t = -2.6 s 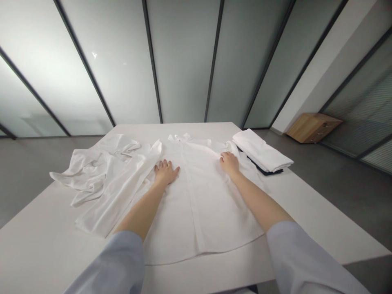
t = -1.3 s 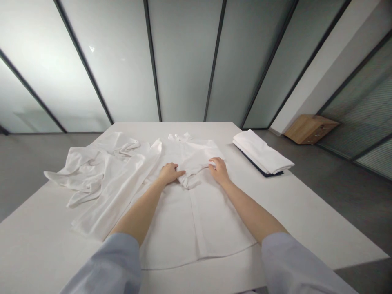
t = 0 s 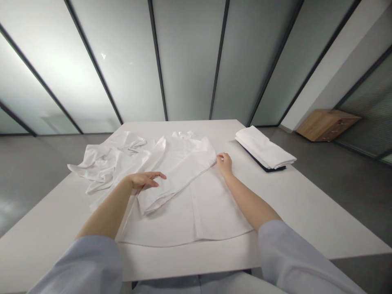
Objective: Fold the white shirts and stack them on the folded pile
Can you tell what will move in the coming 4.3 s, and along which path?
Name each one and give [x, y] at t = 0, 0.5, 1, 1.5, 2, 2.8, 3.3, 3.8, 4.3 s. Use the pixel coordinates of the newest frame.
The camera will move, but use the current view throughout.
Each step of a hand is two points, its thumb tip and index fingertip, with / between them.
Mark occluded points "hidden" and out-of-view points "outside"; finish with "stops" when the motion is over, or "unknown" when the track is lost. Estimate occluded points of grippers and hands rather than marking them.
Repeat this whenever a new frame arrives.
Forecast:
left hand: [159, 187]/[167, 178] [168, 168]/[168, 161] [180, 172]/[179, 165] [184, 164]/[177, 167] [184, 165]/[184, 161] [182, 162]/[182, 160] [183, 164]/[181, 157] [175, 166]/[171, 160] [172, 167]/[169, 161]
right hand: [219, 157]/[216, 157] [215, 159]/[213, 157] [218, 160]/[218, 154] [224, 156]/[221, 155] [212, 149]/[212, 151] [212, 140]/[214, 142] [204, 159]/[208, 152] [204, 164]/[207, 157] [209, 162]/[209, 161]

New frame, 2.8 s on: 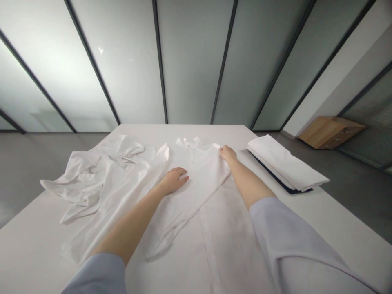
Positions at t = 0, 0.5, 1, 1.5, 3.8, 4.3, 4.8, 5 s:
left hand: [187, 177]/[187, 173] [188, 178]/[185, 169] [178, 181]/[173, 173] [174, 182]/[171, 173] [166, 183]/[166, 181] [158, 177]/[160, 176] [160, 178]/[167, 169] [156, 176]/[163, 170]
right hand: [221, 149]/[222, 151] [213, 173]/[216, 164] [213, 179]/[215, 170] [219, 178]/[218, 175] [165, 190]/[171, 197] [186, 171]/[185, 174] [235, 196]/[229, 187] [242, 191]/[235, 183]

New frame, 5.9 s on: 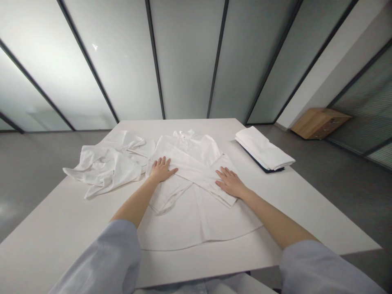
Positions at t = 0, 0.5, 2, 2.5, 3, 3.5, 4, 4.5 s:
white long-sleeved shirt: [195, 188] [197, 199] [195, 225] [197, 229] [196, 227] [198, 223] [198, 205] [195, 182]
left hand: [176, 170]/[169, 160] [176, 163]/[172, 155] [175, 157]/[174, 158] [173, 164]/[177, 162] [187, 166]/[181, 157] [190, 169]/[187, 160] [195, 165]/[188, 156] [192, 169]/[185, 161]
right hand: [217, 183]/[216, 172] [210, 164]/[209, 157] [204, 154]/[202, 154] [209, 155]/[206, 156] [196, 163]/[198, 155] [196, 165]/[198, 156] [193, 172]/[198, 163] [193, 160]/[197, 153]

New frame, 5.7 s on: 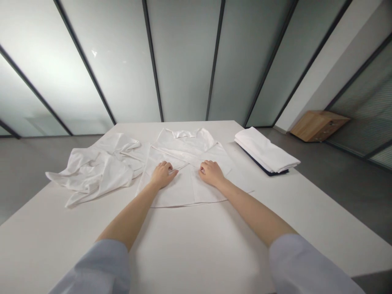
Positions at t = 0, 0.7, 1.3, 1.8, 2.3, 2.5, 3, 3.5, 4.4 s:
white long-sleeved shirt: [190, 166] [190, 166] [191, 163] [191, 162] [189, 160] [189, 160] [190, 155] [191, 165] [191, 186]
left hand: [177, 171]/[173, 170] [171, 173]/[174, 174] [180, 178]/[178, 174] [189, 200]/[189, 178] [184, 187]/[188, 182] [177, 186]/[188, 179] [164, 172]/[168, 166] unknown
right hand: [201, 171]/[201, 170] [203, 177]/[202, 176] [201, 178]/[200, 173] [199, 179]/[197, 175] [196, 194]/[193, 181] [203, 184]/[195, 179] [216, 172]/[208, 163] [223, 178]/[218, 179] [225, 172]/[222, 172]

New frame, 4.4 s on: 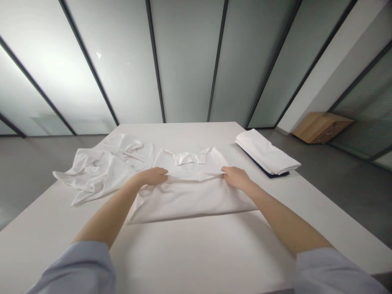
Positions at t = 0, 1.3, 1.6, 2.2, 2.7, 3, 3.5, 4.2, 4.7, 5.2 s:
white long-sleeved shirt: [192, 186] [190, 171] [191, 171] [191, 165] [190, 165] [190, 166] [192, 177] [191, 176] [192, 172] [196, 175]
left hand: [165, 175]/[166, 174] [175, 163]/[166, 158] [171, 165]/[168, 159] [191, 171]/[182, 164] [170, 171]/[164, 163] [169, 173]/[167, 165] [182, 169]/[178, 164] [171, 162]/[164, 156] [188, 174]/[182, 163] [183, 164]/[179, 165]
right hand: [225, 173]/[222, 173] [200, 165]/[203, 159] [204, 166]/[208, 159] [199, 165]/[199, 159] [213, 169]/[217, 163] [218, 170]/[220, 164] [210, 166]/[212, 163] [214, 158]/[217, 154] [209, 159]/[210, 151] [213, 164]/[215, 161]

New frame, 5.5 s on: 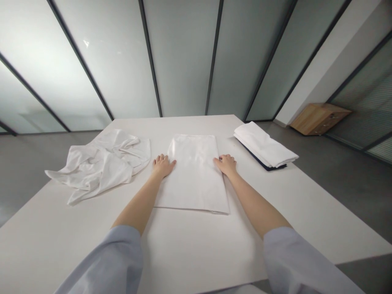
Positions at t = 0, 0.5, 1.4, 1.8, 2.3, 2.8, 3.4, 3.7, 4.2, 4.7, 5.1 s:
white long-sleeved shirt: [193, 171] [193, 173] [193, 174] [194, 173] [193, 174] [193, 176] [193, 169] [189, 129] [189, 155] stops
right hand: [215, 159]/[218, 159] [213, 160]/[215, 153] [214, 160]/[216, 152] [215, 160]/[216, 152] [215, 163]/[210, 155] [215, 166]/[210, 157] [220, 142]/[219, 140] [221, 119]/[219, 113] [216, 169]/[209, 164] stops

